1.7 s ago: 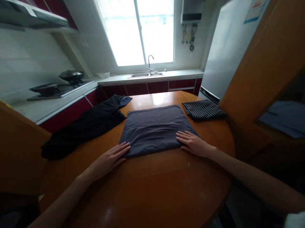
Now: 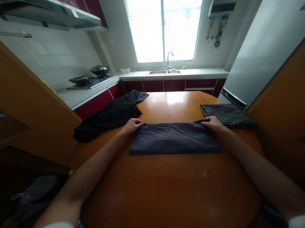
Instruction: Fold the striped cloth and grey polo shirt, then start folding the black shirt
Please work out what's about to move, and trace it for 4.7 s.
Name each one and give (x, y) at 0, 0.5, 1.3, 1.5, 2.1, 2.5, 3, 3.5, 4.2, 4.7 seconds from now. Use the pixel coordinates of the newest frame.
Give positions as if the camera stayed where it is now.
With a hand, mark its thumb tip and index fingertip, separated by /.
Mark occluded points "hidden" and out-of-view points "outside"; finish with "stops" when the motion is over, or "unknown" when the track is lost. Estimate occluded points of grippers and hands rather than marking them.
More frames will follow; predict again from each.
left hand: (145, 123)/(143, 124) (143, 120)/(142, 117) (148, 122)/(147, 122) (149, 124)/(147, 124) (143, 128)/(143, 128) (159, 126)/(159, 120) (170, 132)/(169, 124) (150, 124)/(149, 119) (173, 139)/(175, 130) (144, 130)/(143, 124)
right hand: (200, 123)/(201, 123) (201, 121)/(203, 119) (194, 122)/(194, 122) (196, 123)/(197, 122) (195, 122)/(197, 122) (181, 125)/(180, 120) (178, 129)/(178, 122) (191, 123)/(194, 119) (175, 137)/(173, 128) (175, 137)/(175, 129)

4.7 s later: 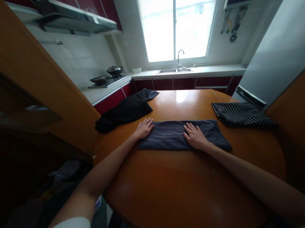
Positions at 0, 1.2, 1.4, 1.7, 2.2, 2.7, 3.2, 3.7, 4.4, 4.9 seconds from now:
grey polo shirt: (179, 135) (179, 135) (177, 135) (175, 134) (188, 134) (198, 133) (206, 132) (207, 131) (207, 131) (198, 134)
left hand: (154, 125)/(153, 120) (152, 135)/(153, 127) (153, 135)/(153, 124) (153, 130)/(152, 117) (187, 119)/(186, 103) (189, 113)/(192, 106) (198, 129)/(201, 125) (202, 136)/(204, 131) (202, 138)/(204, 133) (192, 125)/(194, 121)
right hand: (184, 133)/(184, 126) (183, 132)/(183, 126) (179, 133)/(179, 126) (174, 131)/(176, 124) (191, 107)/(183, 112) (199, 121)/(198, 117) (215, 126)/(212, 121) (214, 122)/(216, 115) (220, 119)/(218, 120) (203, 123)/(205, 118)

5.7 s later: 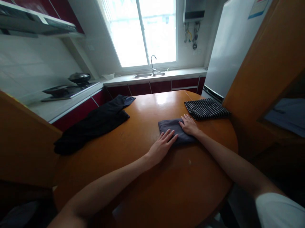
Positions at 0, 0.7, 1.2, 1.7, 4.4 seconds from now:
grey polo shirt: (178, 130) (179, 131) (178, 133) (182, 131) (208, 102)
left hand: (165, 145)/(177, 136) (182, 137)/(179, 128) (177, 129)/(168, 123) (178, 132)/(179, 125) unknown
right hand: (179, 122)/(182, 117) (180, 123)/(182, 117) (180, 122)/(182, 117) (192, 116)/(190, 116) (213, 92)/(213, 94)

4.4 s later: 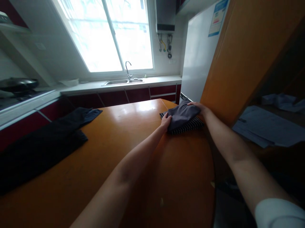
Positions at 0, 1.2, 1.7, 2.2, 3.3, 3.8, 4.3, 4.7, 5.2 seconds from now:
grey polo shirt: (183, 115) (178, 119) (182, 118) (181, 118) (163, 135) stops
right hand: (187, 104)/(187, 106) (177, 115)/(179, 110) (182, 113)/(184, 109) (185, 110)/(188, 108) (127, 148)/(129, 140) (129, 148)/(130, 142) (128, 148)/(129, 143) stops

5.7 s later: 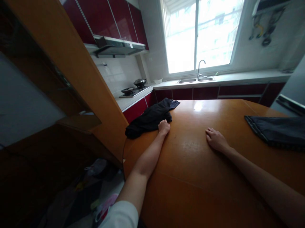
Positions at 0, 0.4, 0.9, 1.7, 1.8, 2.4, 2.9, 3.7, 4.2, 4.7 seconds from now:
black polo shirt: (150, 118) (150, 118) (150, 118) (152, 119) (156, 119) (162, 122) (170, 123) (152, 120) (155, 117) (174, 130)
left hand: (168, 123)/(167, 122) (162, 121)/(163, 118) (162, 119)/(163, 115) (172, 120)/(174, 117) (178, 122)/(181, 119) (190, 127)/(195, 126) (201, 125)/(205, 123) (145, 139)/(157, 128) (174, 121)/(171, 122) (196, 138)/(194, 137)
right hand: (207, 135)/(205, 132) (207, 135)/(205, 132) (207, 135)/(205, 131) (207, 135)/(205, 132) (207, 135)/(205, 132) (207, 135)/(205, 130) (222, 127)/(219, 124) (214, 128)/(211, 127) (204, 133)/(202, 132) (196, 141)/(192, 137)

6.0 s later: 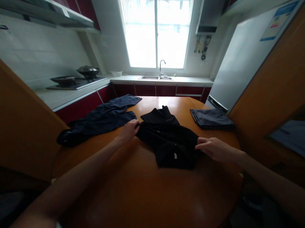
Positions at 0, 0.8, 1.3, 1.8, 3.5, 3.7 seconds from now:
black polo shirt: (168, 137) (161, 159) (153, 155) (152, 155) (149, 141) (153, 137)
navy blue garment: (102, 118) (102, 118) (102, 118) hidden (93, 117) (93, 117)
left hand: (139, 126)/(142, 126) (164, 121)/(162, 118) (139, 118)/(139, 116) unknown
right hand: (200, 149)/(195, 152) (167, 133)/(167, 132) (163, 125)/(160, 125) (163, 121)/(162, 122) (160, 98)/(158, 97) (170, 89)/(171, 86)

